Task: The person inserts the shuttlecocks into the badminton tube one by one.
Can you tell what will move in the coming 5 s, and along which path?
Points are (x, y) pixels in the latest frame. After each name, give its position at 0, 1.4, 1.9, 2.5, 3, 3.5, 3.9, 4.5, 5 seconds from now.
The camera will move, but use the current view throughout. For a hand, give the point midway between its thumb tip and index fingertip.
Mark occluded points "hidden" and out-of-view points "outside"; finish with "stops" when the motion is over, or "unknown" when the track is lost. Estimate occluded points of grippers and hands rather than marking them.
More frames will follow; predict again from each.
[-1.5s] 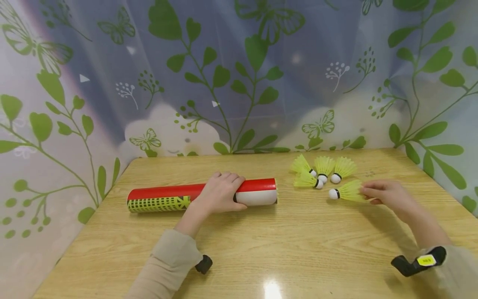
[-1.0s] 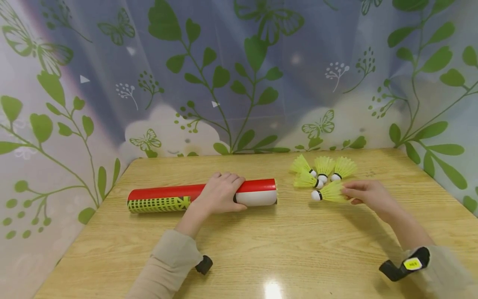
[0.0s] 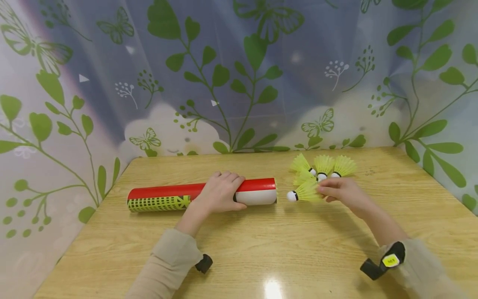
yellow shuttlecock: (305, 193) (286, 191) (283, 191) (282, 190) (280, 189) hidden hidden hidden hidden
right hand: (312, 186) (292, 186) (286, 186) (282, 185) (279, 186) (274, 187) (275, 187) (298, 177) (330, 172)

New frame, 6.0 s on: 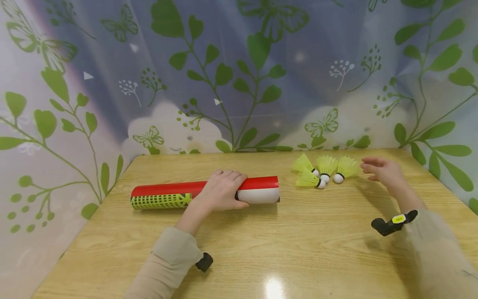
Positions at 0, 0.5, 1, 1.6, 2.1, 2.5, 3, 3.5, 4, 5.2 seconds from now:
yellow shuttlecock: (345, 169) (345, 170) (347, 176) (344, 178) (339, 183) (325, 189) (306, 191) (298, 188) (293, 179) (282, 178)
right hand: (353, 161) (351, 162) (350, 170) (348, 174) (346, 180) (334, 185) (314, 188) (306, 185) (301, 177) (282, 181)

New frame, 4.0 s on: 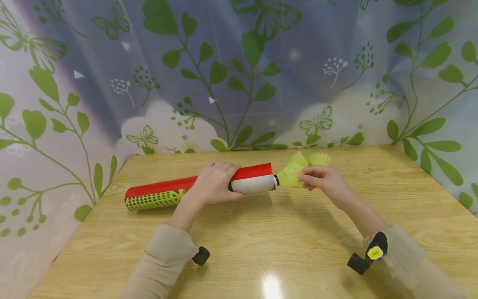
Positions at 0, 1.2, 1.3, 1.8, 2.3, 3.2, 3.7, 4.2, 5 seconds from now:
yellow shuttlecock: (288, 177) (277, 176) (277, 176) hidden hidden hidden hidden hidden hidden
right hand: (296, 175) (277, 179) (276, 180) (273, 182) (275, 184) (287, 179) (318, 160) (324, 152) (326, 160)

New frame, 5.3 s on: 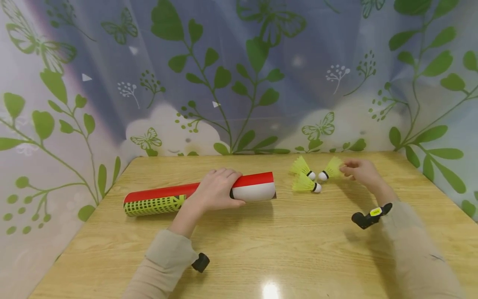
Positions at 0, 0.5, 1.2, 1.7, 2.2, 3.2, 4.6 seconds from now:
yellow shuttlecock: (332, 169) (334, 167) (320, 174) (304, 185) (287, 187) (281, 186) hidden
right hand: (334, 165) (338, 167) (326, 176) (312, 185) (293, 188) (281, 191) (288, 182)

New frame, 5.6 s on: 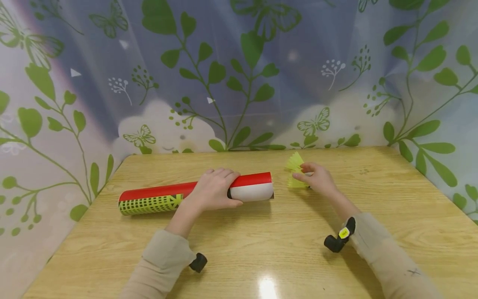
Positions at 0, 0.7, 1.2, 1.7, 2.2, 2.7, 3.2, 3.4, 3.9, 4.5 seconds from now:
yellow shuttlecock: (298, 181) (297, 188) (294, 191) (294, 187) (293, 185) (284, 187) (278, 188) (278, 189) (277, 188) (274, 187)
right hand: (294, 169) (293, 176) (293, 180) (297, 177) (297, 176) (286, 178) (279, 179) (279, 179) (277, 180) (272, 179)

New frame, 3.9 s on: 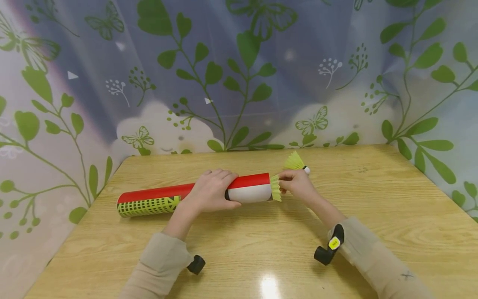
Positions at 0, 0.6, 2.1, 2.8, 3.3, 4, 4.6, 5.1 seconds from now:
yellow shuttlecock: (296, 162) (296, 162) (296, 162) (296, 162) (295, 163) (289, 169) (294, 172) (299, 175)
right hand: (276, 180) (271, 178) (275, 177) (293, 157) (292, 155) (287, 161) (294, 162) (302, 167)

